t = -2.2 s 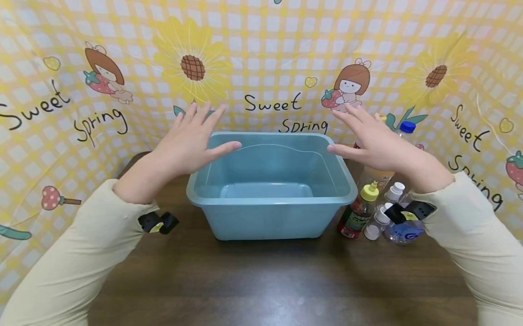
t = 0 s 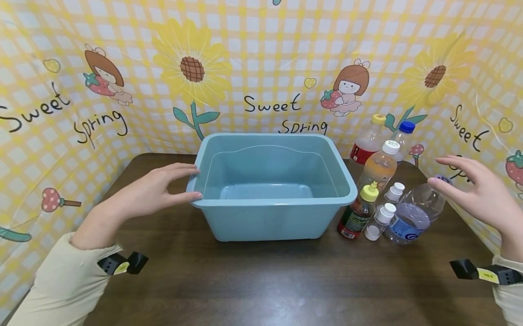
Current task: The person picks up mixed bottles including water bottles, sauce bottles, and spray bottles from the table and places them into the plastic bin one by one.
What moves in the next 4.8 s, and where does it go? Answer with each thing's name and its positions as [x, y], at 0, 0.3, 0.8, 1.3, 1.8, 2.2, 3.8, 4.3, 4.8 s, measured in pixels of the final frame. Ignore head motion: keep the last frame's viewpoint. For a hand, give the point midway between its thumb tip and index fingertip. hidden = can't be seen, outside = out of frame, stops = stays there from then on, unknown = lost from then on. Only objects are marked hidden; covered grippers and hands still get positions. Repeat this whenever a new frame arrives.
clear water bottle with purple cap and blue label: [416, 213] [416, 213] [416, 213] [415, 213] [418, 210] [420, 209] hidden hidden [417, 134]
right hand: [422, 169] [424, 174] [422, 181] [423, 182] [431, 179] [436, 177] unknown

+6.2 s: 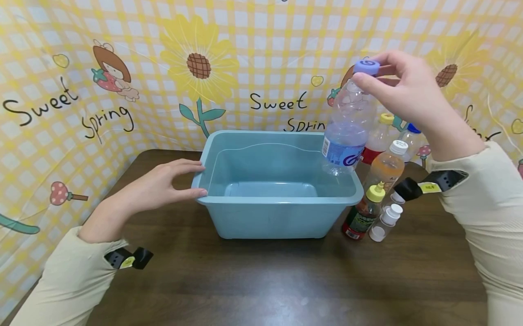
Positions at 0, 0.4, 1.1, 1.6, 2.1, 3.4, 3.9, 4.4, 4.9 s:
clear water bottle with purple cap and blue label: [350, 122] [328, 136] [299, 149] [284, 153] [275, 156] [241, 160] [237, 166] stops
right hand: [347, 78] [321, 96] [290, 117] [277, 120] [266, 126] [230, 132] [224, 139] [223, 143] [232, 131]

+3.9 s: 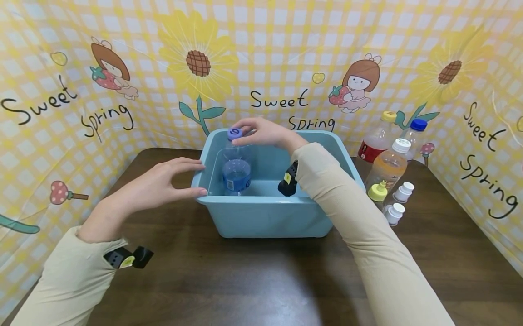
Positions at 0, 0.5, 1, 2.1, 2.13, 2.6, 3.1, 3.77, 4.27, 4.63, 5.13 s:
sauce bottle with yellow nozzle cap: [373, 203] [373, 203] [373, 203] [373, 203] [373, 203] [373, 203] [373, 203] [373, 203] [373, 203] [361, 215] [361, 215]
right hand: [224, 138] [223, 142] [232, 130] [289, 124] [291, 124] [326, 132] [364, 148] [380, 175] [373, 187] [368, 192] [365, 195]

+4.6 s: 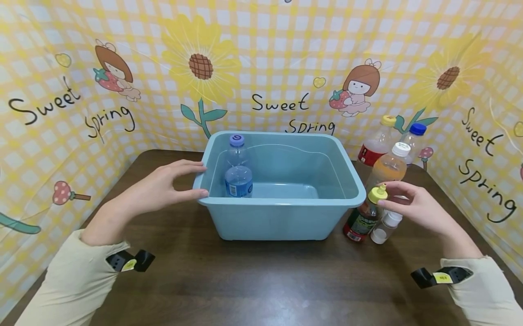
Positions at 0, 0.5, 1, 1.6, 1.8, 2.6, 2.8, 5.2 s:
sauce bottle with yellow nozzle cap: [363, 216] [362, 217] [363, 215] [371, 208] [372, 205] [381, 192] [383, 190] [382, 151]
right hand: [368, 194] [365, 198] [368, 196] [376, 187] [377, 185] [389, 171] [392, 166] [399, 116]

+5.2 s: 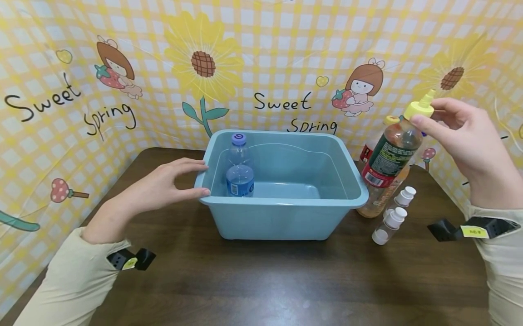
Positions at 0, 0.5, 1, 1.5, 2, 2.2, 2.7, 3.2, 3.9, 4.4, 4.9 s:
sauce bottle with yellow nozzle cap: [394, 149] [385, 144] [370, 142] [357, 142] [348, 142] [344, 143] [331, 147] [321, 151] [308, 156] [304, 157] [294, 163]
right hand: [405, 116] [394, 108] [376, 105] [359, 107] [347, 109] [341, 110] [325, 115] [315, 120] [301, 127] [298, 130] [288, 138]

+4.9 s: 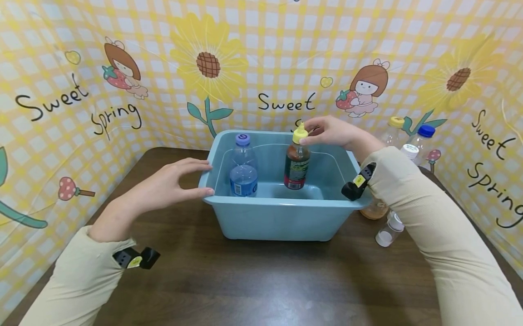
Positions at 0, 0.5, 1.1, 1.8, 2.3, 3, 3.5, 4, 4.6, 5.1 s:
sauce bottle with yellow nozzle cap: [297, 163] [288, 167] [280, 169] [275, 173] [269, 175] stops
right hand: [291, 138] [281, 141] [272, 145] [266, 150] [262, 154] [265, 150] [281, 127] [310, 117] [347, 123] [377, 147]

